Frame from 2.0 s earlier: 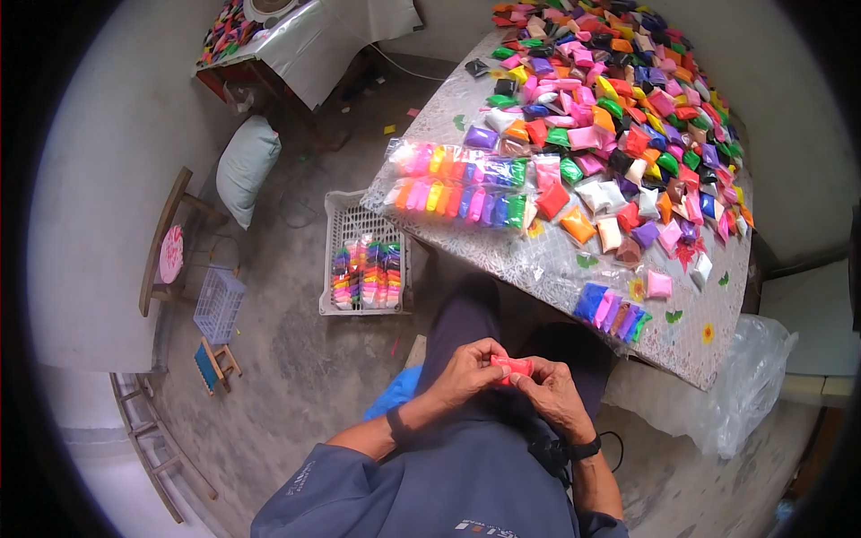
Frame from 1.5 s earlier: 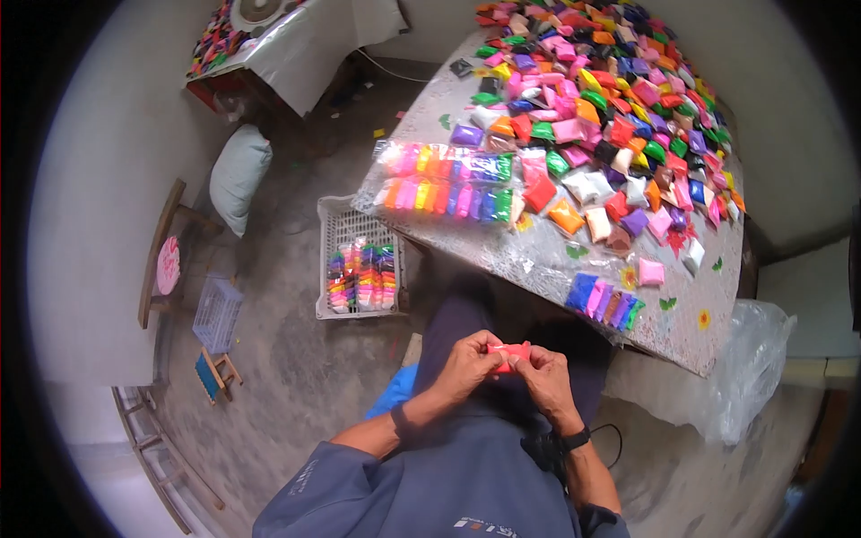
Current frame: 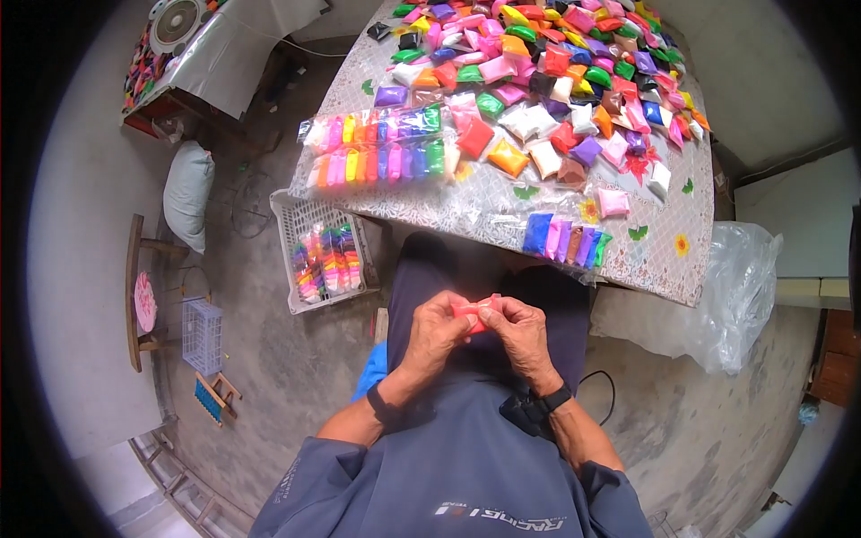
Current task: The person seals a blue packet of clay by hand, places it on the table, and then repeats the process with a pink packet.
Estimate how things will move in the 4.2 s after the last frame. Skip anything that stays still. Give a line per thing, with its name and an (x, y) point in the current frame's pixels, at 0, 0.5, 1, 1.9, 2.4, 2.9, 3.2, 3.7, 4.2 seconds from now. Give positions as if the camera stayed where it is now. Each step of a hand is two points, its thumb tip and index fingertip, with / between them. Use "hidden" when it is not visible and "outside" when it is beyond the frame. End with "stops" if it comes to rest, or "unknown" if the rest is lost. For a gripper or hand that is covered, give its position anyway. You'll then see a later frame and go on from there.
coral pink clay packet: (474, 315) (482, 323) (482, 321) (482, 331) (477, 338) (482, 335) (490, 327) stops
left hand: (474, 312)/(468, 307) (485, 321)/(482, 311) (478, 321)/(477, 319) (483, 320)/(486, 319) (478, 319)/(478, 324) (481, 317)/(484, 322) (498, 325)/(496, 320) (491, 322)/(493, 317) (493, 320)/(491, 317)
right hand: (486, 307)/(477, 305) (491, 310)/(488, 315) (487, 321)/(484, 320) (484, 325)/(486, 331) (482, 331)/(483, 338) (486, 332)/(486, 337) (502, 322)/(497, 322) (499, 326)/(493, 319) (505, 319)/(501, 325)

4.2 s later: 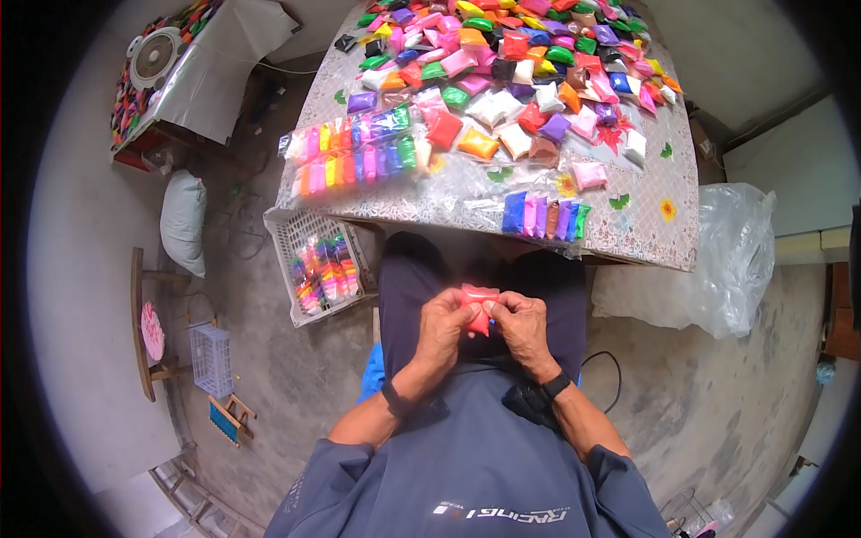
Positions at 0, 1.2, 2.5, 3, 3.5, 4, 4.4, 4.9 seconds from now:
left hand: (477, 301)/(476, 299) (479, 301)/(478, 293) (488, 302)/(484, 293) (481, 297)/(478, 291) (483, 294)/(480, 289) (484, 298)/(482, 292) (490, 317)/(487, 301) (485, 310)/(484, 303)
right hand: (489, 300)/(487, 306) (487, 295)/(485, 304) (491, 307)/(490, 309) (486, 308)/(485, 307) (484, 309)/(487, 306) (487, 310)/(492, 314) stops

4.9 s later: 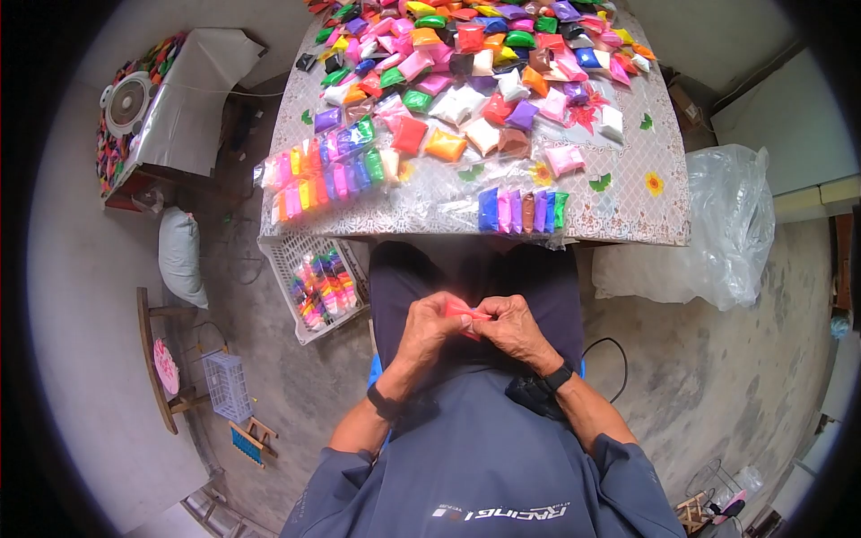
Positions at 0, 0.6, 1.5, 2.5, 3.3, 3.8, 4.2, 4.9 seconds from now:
coral pink clay packet: (463, 315) (465, 308) (466, 311) (460, 299) stops
left hand: (468, 315)/(467, 307) (463, 305)/(459, 301) (465, 305)/(466, 298) (462, 299)/(460, 288) (461, 298)/(460, 294) (459, 296)/(457, 292) (457, 293)/(458, 285) (459, 303)/(462, 295)

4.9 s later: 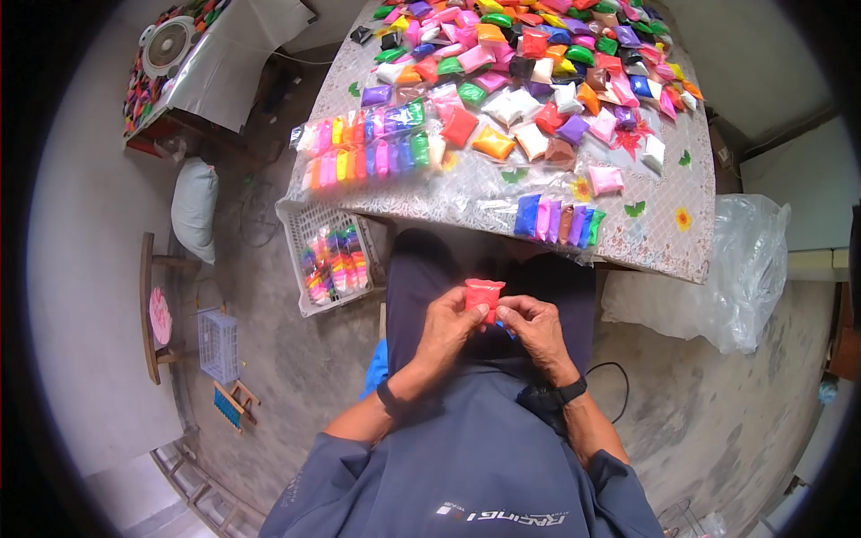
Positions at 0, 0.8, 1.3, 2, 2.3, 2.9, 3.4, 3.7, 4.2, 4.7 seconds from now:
coral pink clay packet: (482, 297) (492, 311) (490, 311) (491, 308) (494, 307) (489, 300) (487, 307) (495, 305) stops
left hand: (488, 301)/(490, 294) (499, 319)/(497, 316) (485, 308)/(486, 304) (488, 305)/(491, 299) (491, 302)/(495, 299) (491, 303)/(488, 292) (484, 306)/(485, 298) (494, 302)/(494, 296) stops

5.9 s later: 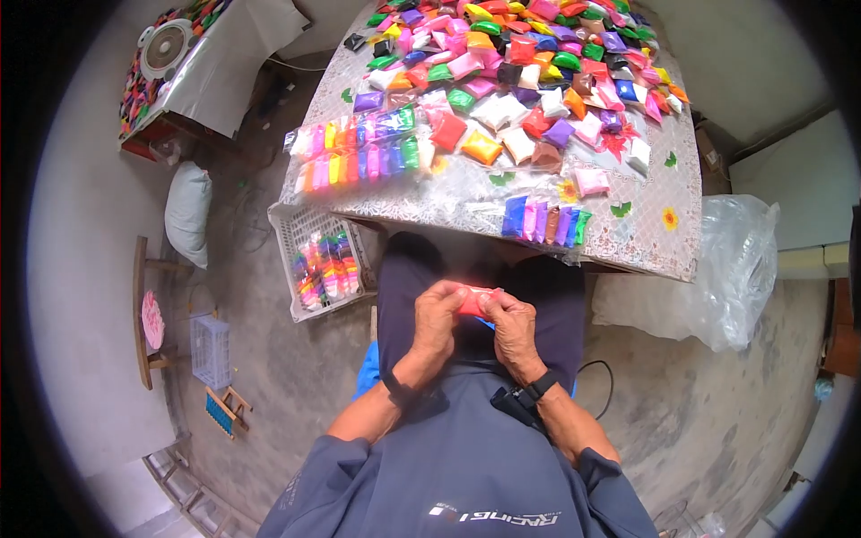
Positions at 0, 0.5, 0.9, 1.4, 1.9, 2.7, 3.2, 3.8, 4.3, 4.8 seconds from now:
left hand: (466, 285)/(466, 287) (478, 290)/(474, 286) (474, 293)/(472, 290) (476, 294)/(477, 290) (480, 294)/(479, 289) (474, 287)/(472, 279) (476, 297)/(474, 293) (473, 291)/(472, 287) (479, 298)/(476, 292) (481, 294)/(478, 289)
right hand: (484, 295)/(475, 291) (487, 297)/(478, 290) (487, 296)/(477, 291) (484, 297)/(480, 289) (491, 291)/(485, 287) (482, 303)/(477, 303) stops

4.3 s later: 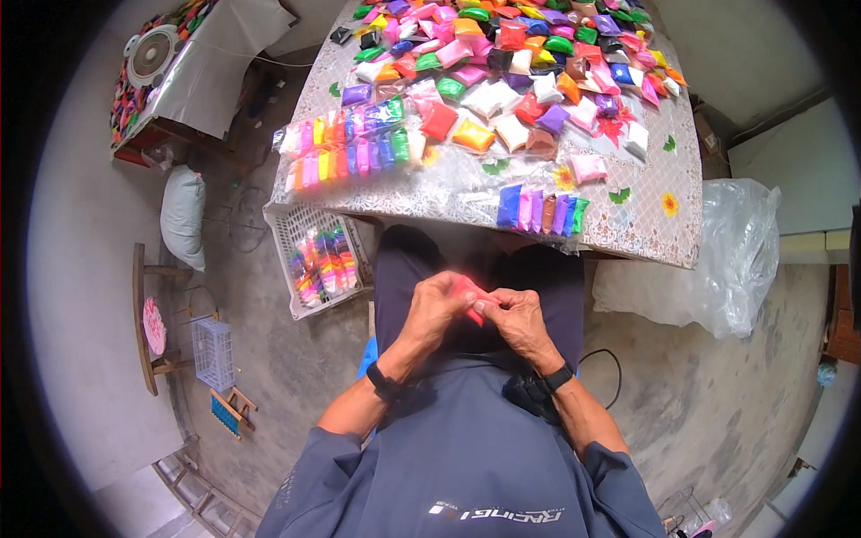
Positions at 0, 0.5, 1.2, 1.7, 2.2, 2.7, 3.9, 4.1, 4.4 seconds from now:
coral pink clay packet: (472, 297) (472, 293) (469, 290) (471, 291) (468, 289) (466, 284) (483, 304) (503, 292) (520, 264)
left hand: (476, 291)/(472, 285) (477, 287)/(474, 282) (476, 290)/(472, 282) (474, 288)/(470, 283) (471, 287)/(467, 286) (467, 279)/(472, 268) (482, 293)/(490, 286) (479, 281)/(484, 285) (500, 271)/(507, 268)
right hand: (479, 301)/(476, 301) (480, 297)/(478, 302) (479, 296)/(475, 301) (481, 297)/(477, 303) (480, 294)/(475, 308) (479, 293)/(471, 300) (495, 284)/(496, 296) (516, 271)/(517, 283) (536, 246)/(536, 253)

